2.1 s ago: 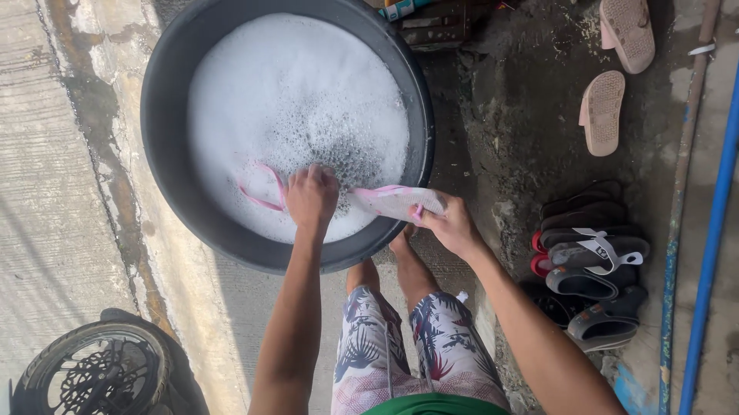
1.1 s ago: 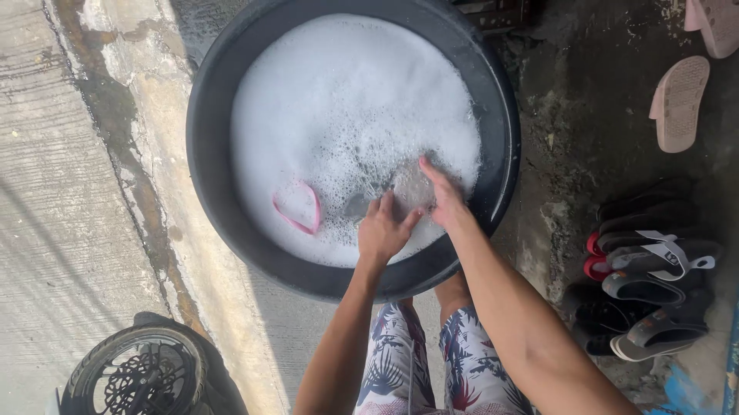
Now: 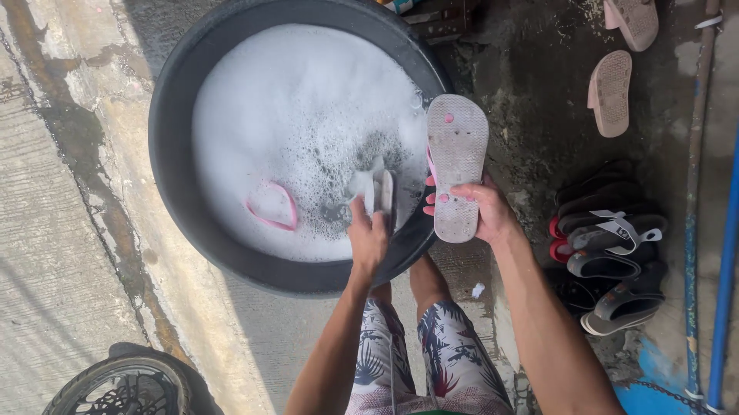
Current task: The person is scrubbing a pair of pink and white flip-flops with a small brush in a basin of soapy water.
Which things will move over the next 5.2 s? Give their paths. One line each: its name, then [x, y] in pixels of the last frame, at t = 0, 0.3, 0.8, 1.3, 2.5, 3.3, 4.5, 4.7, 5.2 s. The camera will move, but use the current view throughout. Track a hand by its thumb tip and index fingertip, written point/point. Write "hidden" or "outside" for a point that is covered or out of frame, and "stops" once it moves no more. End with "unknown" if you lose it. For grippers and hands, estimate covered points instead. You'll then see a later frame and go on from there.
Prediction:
pink and white flip-flop: [457, 168] [458, 173] [481, 180] [493, 194] [407, 200] [405, 180] [689, 156] [726, 164] outside
small scrub brush: [379, 193] [442, 187] [422, 164] [436, 176] [349, 193] [341, 205] [482, 159] [508, 155] [542, 174]
left hand: [379, 211]/[363, 194] [452, 207]/[425, 172] [438, 190]/[415, 157] [450, 207]/[432, 179] [366, 203]/[333, 194] [348, 207]/[339, 208] [494, 196]/[475, 168] [516, 195]/[498, 166] [549, 209]/[530, 186]
right hand: [454, 188]/[438, 165] [486, 157]/[447, 160] [480, 158]/[440, 181] [487, 165]/[446, 188] [410, 199]/[423, 159] [415, 191]/[422, 177] [581, 138]/[558, 123] [608, 134]/[588, 128] [625, 174]/[626, 169]

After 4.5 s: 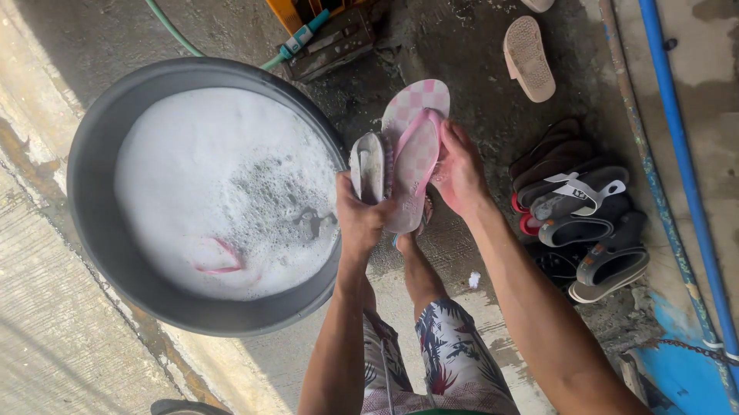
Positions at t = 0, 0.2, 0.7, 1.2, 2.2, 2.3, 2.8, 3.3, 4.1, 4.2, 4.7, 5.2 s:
pink and white flip-flop: [413, 153] [454, 149] [524, 168] [541, 178] [547, 184] [567, 179] [455, 165] stops
pink and white flip-flop: [218, 256] [218, 256] [218, 256] [218, 256] [218, 256] [218, 256] [218, 256] [218, 256] [320, 218] [324, 214] [336, 197] [312, 223]
small scrub brush: [369, 167] [395, 157] [438, 165] [454, 169] [467, 179] [486, 178] [445, 187] [340, 209] [282, 197] [276, 196] [300, 195] [289, 201]
left hand: [390, 199]/[366, 177] [413, 193]/[390, 168] [452, 198]/[432, 179] [465, 205]/[451, 178] [475, 210]/[456, 189] [496, 210]/[473, 186] [463, 214]/[432, 197] [339, 210]/[340, 226] [277, 208]/[268, 204] [283, 213]/[271, 204] [295, 212]/[287, 212] [296, 202]/[270, 197]
right hand: [449, 123]/[430, 113] [480, 111]/[464, 109] [521, 142]/[522, 137] [498, 211]/[507, 172] [491, 213]/[499, 182] [504, 211]/[516, 180] [496, 194]/[495, 184] [390, 209]/[387, 200] [341, 226]/[353, 209] [353, 228]/[362, 202] [392, 201]/[388, 188] [343, 238]/[340, 215]

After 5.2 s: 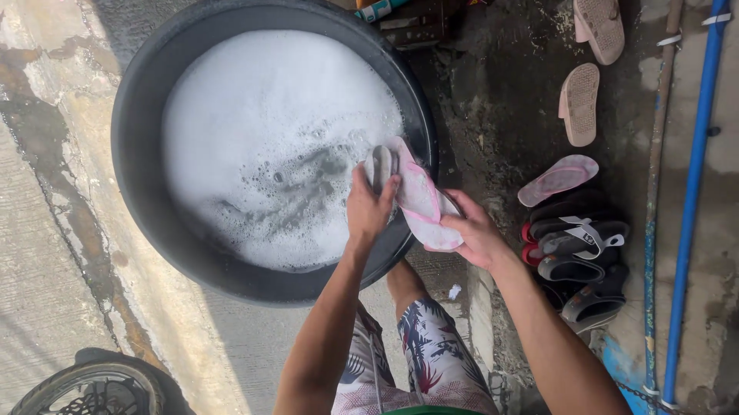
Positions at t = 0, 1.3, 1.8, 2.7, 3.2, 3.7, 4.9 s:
pink and white flip-flop: [423, 196] [437, 194] [425, 188] [433, 195] [448, 191] hidden [418, 125]
small scrub brush: [382, 171] [342, 189] [394, 183] [391, 203] [391, 153] [406, 195] [396, 171]
left hand: [394, 173]/[359, 162] [350, 198]/[327, 195] [397, 189]/[386, 180] [391, 205]/[380, 202] [419, 178]/[406, 150] [423, 203]/[406, 197] [406, 170]/[395, 170]
right hand: [440, 218]/[434, 196] [443, 210]/[459, 189] [427, 193]/[447, 170] [442, 191]/[458, 187] [457, 169]/[449, 166] [442, 185]/[437, 178] [425, 152]/[433, 153]

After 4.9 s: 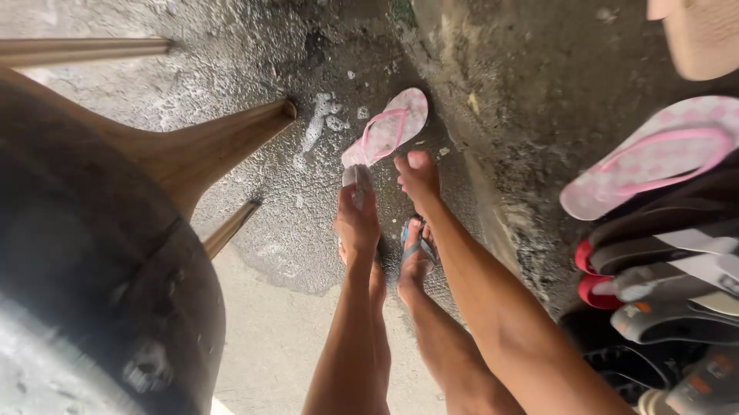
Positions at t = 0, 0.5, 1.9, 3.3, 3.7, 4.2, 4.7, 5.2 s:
pink and white flip-flop: [386, 128] [403, 140] [406, 154] [372, 192] [377, 181] [379, 179] [383, 163] [380, 172]
small scrub brush: [358, 187] [345, 185] [383, 196] [341, 213] [319, 213] [359, 193] [359, 183] [361, 182]
left hand: [368, 186]/[358, 185] [360, 189]/[345, 183] [388, 203]/[376, 193] [345, 218]/[335, 210] [340, 209]/[315, 206] [384, 192]/[366, 191] [386, 188]/[366, 178] [386, 192]/[368, 180]
right hand: [396, 158]/[406, 156] [409, 142]/[413, 150] [412, 166]/[425, 153] [398, 216]/[388, 169] [386, 203]/[422, 188] [392, 176]/[410, 165] [397, 176]/[407, 172] [381, 198]/[395, 190]

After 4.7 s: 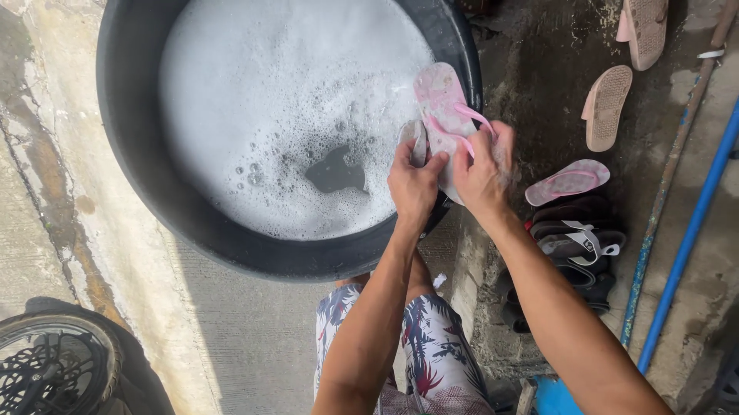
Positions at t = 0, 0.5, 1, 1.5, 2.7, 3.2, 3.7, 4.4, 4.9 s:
pink and white flip-flop: [448, 129] [448, 135] [450, 140] [478, 140] [476, 138] [483, 136] [473, 135] [472, 142] [466, 135]
small scrub brush: [415, 143] [414, 143] [340, 158] [444, 145] [452, 193] [460, 104] [445, 109] [458, 70] [463, 70]
left hand: [443, 153]/[419, 141] [438, 159]/[419, 144] [351, 156]/[338, 157] [453, 160]/[434, 149] [460, 189]/[441, 174] [467, 109]/[448, 106] [456, 113]/[436, 115] [470, 80]/[454, 78] [473, 89]/[454, 84]
right hand: [456, 145]/[467, 143] [440, 160]/[455, 156] [457, 138]/[467, 143] [479, 148]/[483, 166] [480, 144]/[477, 160] [468, 147]/[474, 157] [475, 138]/[474, 154] [475, 143]/[469, 152] [470, 139]/[472, 158]

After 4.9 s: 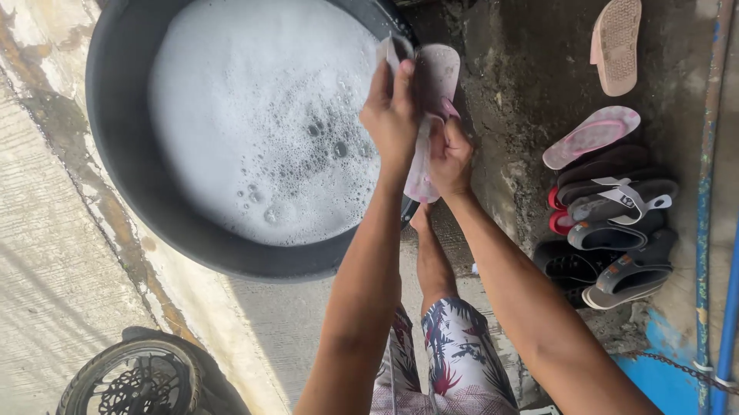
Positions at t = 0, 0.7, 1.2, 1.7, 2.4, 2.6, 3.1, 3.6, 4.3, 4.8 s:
small scrub brush: [396, 58] [410, 123] [407, 74] [409, 49] [382, 112] [386, 112] [389, 110] [314, 160] [382, 112] [387, 110]
left hand: [409, 75]/[394, 74] [417, 118]/[397, 105] [418, 80]/[399, 72] [421, 51]/[402, 37] [407, 114]/[387, 110] [408, 117]/[390, 119] [406, 117]/[397, 117] [337, 150]/[342, 157] [399, 121]/[387, 121] [410, 118]/[398, 122]
right hand: [435, 124]/[443, 144] [440, 123]/[442, 130] [435, 124]/[439, 143] [433, 129]/[433, 129] [431, 122]/[438, 140] [431, 122]/[439, 142] [429, 123]/[437, 140] [427, 123]/[436, 140] [429, 120]/[439, 137] [430, 118]/[438, 134]

